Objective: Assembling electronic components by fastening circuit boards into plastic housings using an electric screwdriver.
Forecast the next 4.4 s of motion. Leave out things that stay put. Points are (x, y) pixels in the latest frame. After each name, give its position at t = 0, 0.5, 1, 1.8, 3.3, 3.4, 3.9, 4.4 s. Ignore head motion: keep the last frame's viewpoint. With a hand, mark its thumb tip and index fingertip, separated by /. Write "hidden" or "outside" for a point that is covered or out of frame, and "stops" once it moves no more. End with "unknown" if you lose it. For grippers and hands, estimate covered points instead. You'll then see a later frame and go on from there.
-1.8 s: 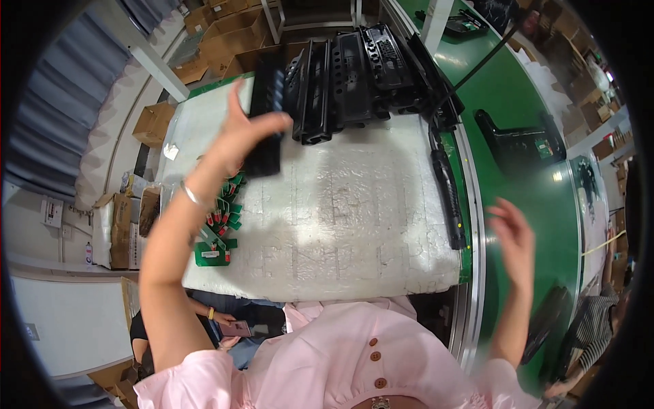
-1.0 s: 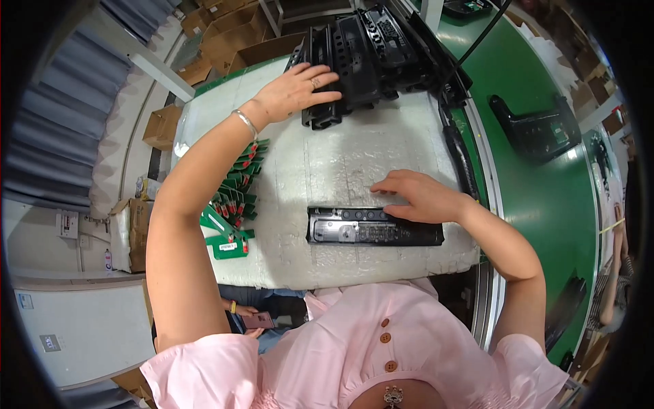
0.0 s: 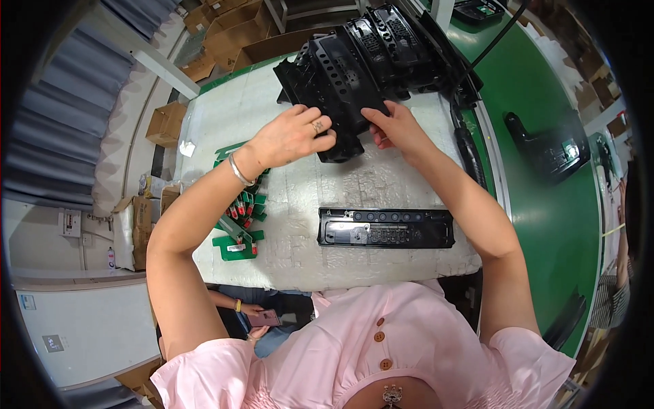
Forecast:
black plastic housing: hidden (304, 140) (289, 137) (296, 142) (375, 180) (373, 172) (379, 217) (379, 217)
black plastic housing: hidden (321, 96) (321, 96) (321, 96) (291, 101) (272, 84) (416, 123) (370, 170)
black perforated plastic cover: (305, 100) (277, 116) (212, 91) (226, 99) stops
black perforated plastic cover: (347, 80) (382, 79) (389, 97) (360, 103) (243, 121) stops
blue rubber button strip: hidden hidden hidden hidden hidden hidden (425, 82) (377, 156)
left hand: (312, 137)/(326, 135) (281, 152)/(291, 146) (229, 105)/(241, 94) (264, 127)/(294, 114) (355, 200)/(358, 160) (360, 193)/(358, 160) (365, 175)/(358, 149) (347, 156)/(352, 146)
right hand: (366, 107)/(372, 115) (432, 104)/(421, 107) (451, 127)/(439, 125) (445, 160)/(435, 145) (283, 79)/(286, 75) (286, 47)/(289, 45) (447, 104)/(446, 116) (419, 152)/(419, 144)

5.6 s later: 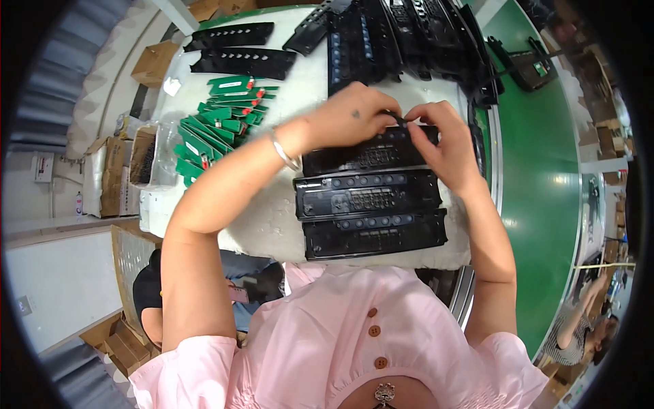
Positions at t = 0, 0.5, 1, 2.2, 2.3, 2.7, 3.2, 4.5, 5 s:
black plastic housing: (345, 56) (348, 64) (323, 77) (406, 118) (388, 129) (375, 110) stops
blue rubber button strip: (399, 121) (279, 36) (237, 59) stops
left hand: (383, 121)/(387, 112) (283, 39)/(281, 32) (321, 60)/(310, 65) (400, 102)/(411, 94) (383, 113)/(387, 107) (299, 134)/(290, 105) (274, 149)/(276, 125) (220, 228)/(213, 213) (199, 245)/(207, 227)
right hand: (416, 123)/(417, 111) (363, 99)/(371, 110) (346, 117)/(350, 123) (441, 165)/(439, 151) (438, 157)/(441, 146) (413, 111)/(418, 95) (432, 160)/(440, 143) (214, 187)/(202, 168) (227, 212)/(215, 199)

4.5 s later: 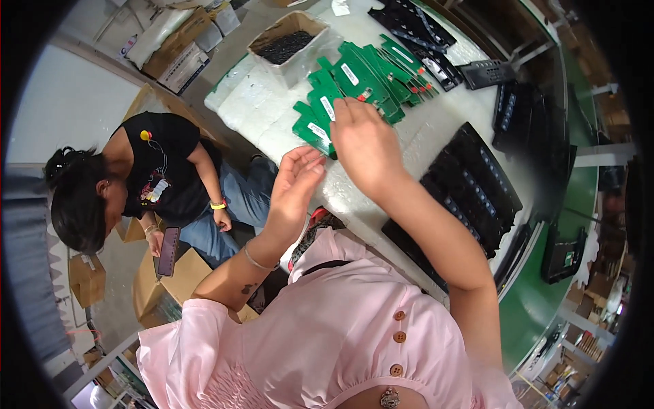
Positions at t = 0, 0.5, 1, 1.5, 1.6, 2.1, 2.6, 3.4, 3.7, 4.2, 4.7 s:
green circuit board: hidden hidden hidden (384, 85) (384, 85) (358, 118) (471, 156) (480, 171) (452, 156) (454, 158) (493, 173)
green circuit board: hidden hidden hidden hidden hidden (352, 140) (446, 178) (476, 163) (460, 153) (459, 157) (457, 141)
green circuit board: (315, 131) (315, 131) (312, 151) (315, 156) (315, 156) (347, 150) hidden hidden hidden hidden hidden
left hand: (319, 170)/(316, 149) (281, 170)/(296, 159) (290, 171)/(314, 161) (312, 137)/(328, 134) (314, 136)/(329, 131) (346, 111)/(376, 100) (444, 201)/(453, 152) (480, 180)/(478, 145) (468, 150)/(464, 130) (465, 158)/(463, 131) (465, 152)/(460, 131)
right hand: (340, 127)/(343, 101) (324, 158)/(325, 137) (318, 177)/(328, 147) (361, 85)/(378, 73) (362, 83)/(377, 70) (395, 117)/(402, 105) (489, 203)/(495, 183) (497, 206)/(506, 192) (492, 176)/(495, 169) (495, 177)/(501, 169) (505, 198)/(512, 184)

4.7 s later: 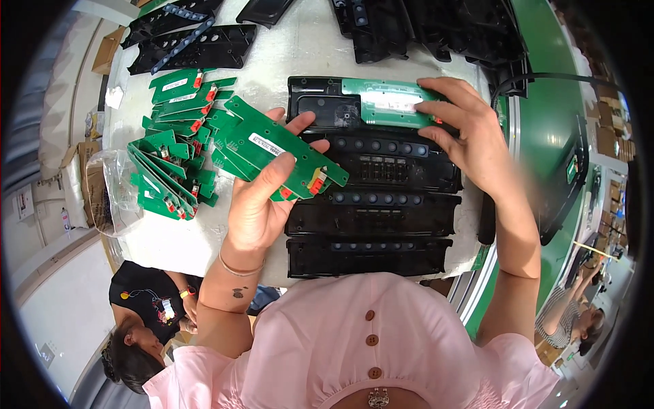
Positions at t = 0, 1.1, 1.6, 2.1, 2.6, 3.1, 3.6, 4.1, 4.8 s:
green circuit board: (274, 146) hidden (308, 172) (394, 155) (379, 156) (377, 157) (383, 162) stops
green circuit board: (255, 166) hidden (279, 188) (286, 200) (276, 194) (294, 205) (316, 218) (398, 211) (378, 208)
green circuit board: hidden hidden hidden (268, 217) (260, 211) (278, 223) (300, 237) (240, 229) (251, 230)
right hand: (432, 130)/(428, 105) (431, 126)/(428, 112) (384, 209)/(391, 173) (426, 196)/(424, 172) (411, 184)/(406, 163) (424, 179)/(420, 161) (358, 260)/(368, 223) (431, 237)/(431, 217) (420, 232)/(418, 216)

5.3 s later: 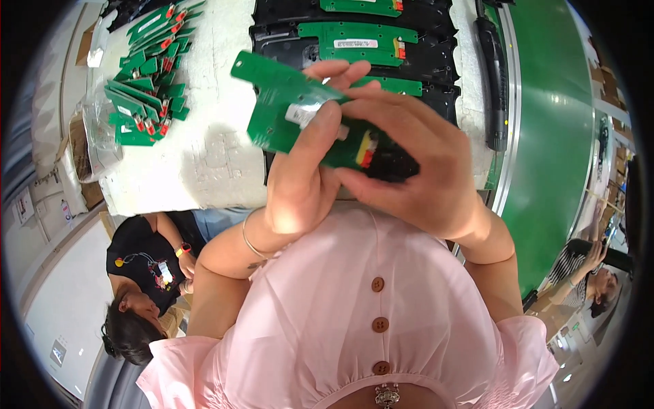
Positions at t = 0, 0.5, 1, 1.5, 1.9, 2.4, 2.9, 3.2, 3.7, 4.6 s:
green circuit board: (312, 118) (364, 158) (362, 155) (364, 159) (355, 154) (370, 153) stops
black electric screwdriver: (492, 82) (492, 82) (492, 82) (492, 82) (492, 82) (492, 82) (492, 82) (495, 90) (548, 75) (620, 206)
left hand: (321, 104)/(333, 63) (285, 153)/(273, 134) (332, 176)/(326, 154) (333, 179)/(329, 162) (326, 181)/(320, 155) (91, 118)/(92, 112) (88, 113)/(95, 110) (80, 125)/(77, 125) (142, 62)/(158, 36) (425, 42)/(441, 53)
right hand: (364, 168)/(362, 115) (404, 181)/(398, 156) (406, 178)/(401, 156) (406, 176)/(401, 161) (404, 172)/(399, 156) (470, 118)/(471, 95) (497, 68)/(513, 43) (493, 85)/(506, 62) (523, 75)/(544, 56) unknown

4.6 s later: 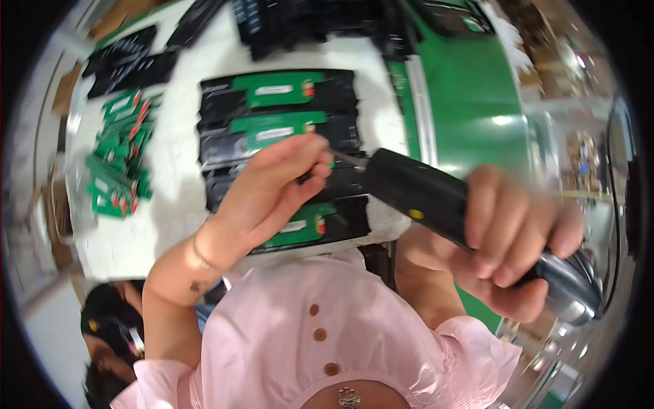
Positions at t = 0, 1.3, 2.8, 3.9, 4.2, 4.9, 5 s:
black electric screwdriver: (475, 220) (386, 152) (271, 0) (246, 9) (222, 11) (205, 70) (192, 72)
left hand: (302, 143)/(318, 145) (266, 134)/(279, 138) (261, 130)/(271, 122) (260, 127)/(282, 124) (257, 124)/(271, 118) (225, 112)/(240, 110) (225, 110)/(244, 109)
right hand: (529, 301)/(567, 245) (464, 212)/(507, 135) outside outside outside (271, 38)/outside (255, 44)/outside

